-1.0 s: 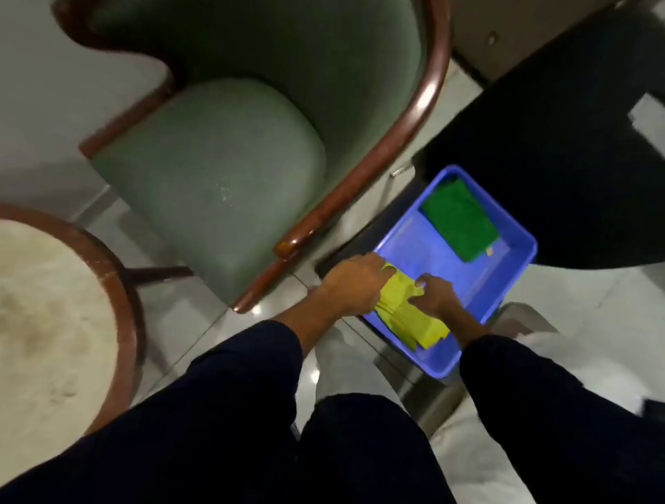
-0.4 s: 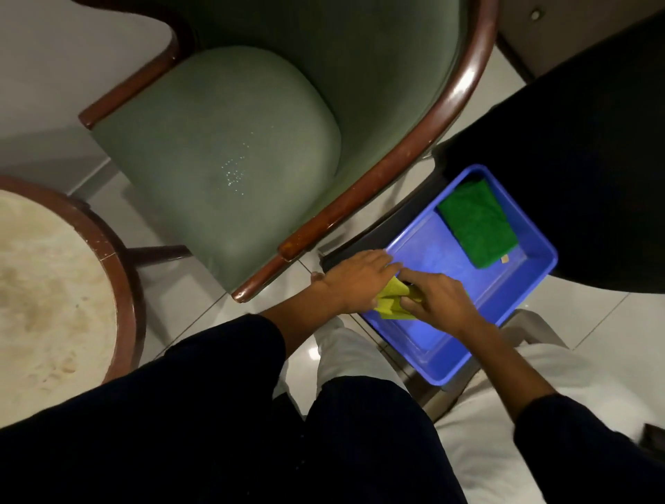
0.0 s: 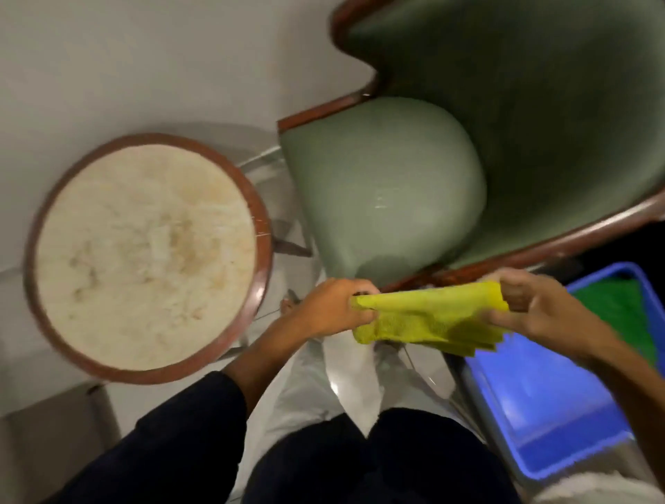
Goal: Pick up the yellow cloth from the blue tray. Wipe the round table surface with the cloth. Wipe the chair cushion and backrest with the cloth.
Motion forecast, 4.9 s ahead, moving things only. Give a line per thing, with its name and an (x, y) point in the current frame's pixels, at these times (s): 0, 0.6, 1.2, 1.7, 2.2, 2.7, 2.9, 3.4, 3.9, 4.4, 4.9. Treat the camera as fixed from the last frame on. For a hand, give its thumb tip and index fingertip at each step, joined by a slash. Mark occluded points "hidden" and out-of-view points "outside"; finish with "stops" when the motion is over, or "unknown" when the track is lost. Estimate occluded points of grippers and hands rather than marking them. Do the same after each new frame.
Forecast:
yellow cloth: (431, 316) (220, 248) (182, 217) (258, 232) (419, 210) (401, 192) (333, 203) (418, 209) (323, 229) (344, 213) outside
left hand: (375, 315)/(379, 301) (171, 246)/(164, 234) (162, 249)/(151, 233) (168, 237)/(155, 230) (278, 192)/(266, 177) (276, 190)/(268, 180) (275, 189)/(268, 182) (276, 190)/(266, 178) (294, 208)/(285, 192) (344, 225)/(338, 183) (615, 131)/(621, 110)
right hand: (481, 323)/(477, 304) (223, 245)/(258, 231) (173, 218)/(172, 194) (269, 226)/(272, 209) (386, 203)/(416, 199) (377, 192)/(392, 180) (314, 219)/(313, 199) (399, 210)/(412, 196) (343, 244)/(372, 236) (361, 206)/(366, 199) outside

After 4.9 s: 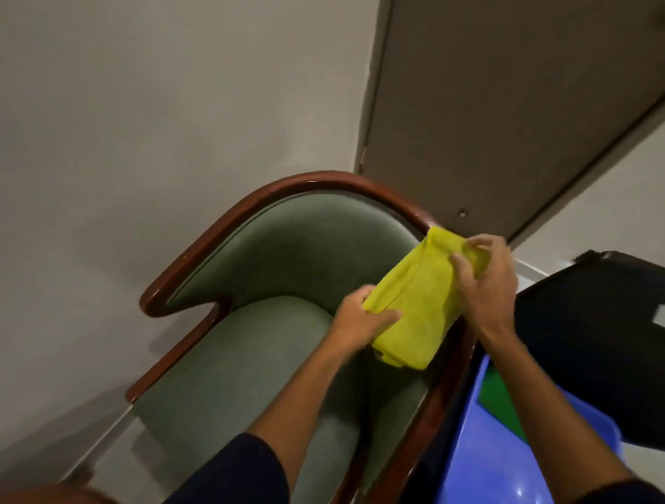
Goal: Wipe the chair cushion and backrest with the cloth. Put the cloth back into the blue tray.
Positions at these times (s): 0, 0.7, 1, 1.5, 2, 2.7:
yellow cloth: (421, 298) (390, 225) (328, 195) (287, 271) (285, 498) outside
left hand: (396, 317)/(390, 299) (242, 271)/(216, 222) (244, 276)/(206, 226) (292, 304)/(257, 306) (300, 503)/(285, 443) outside/(479, 500)
right hand: (455, 257)/(467, 243) (389, 217)/(414, 193) (328, 197)/(322, 170) (307, 257)/(300, 253) (351, 432)/(311, 442) outside

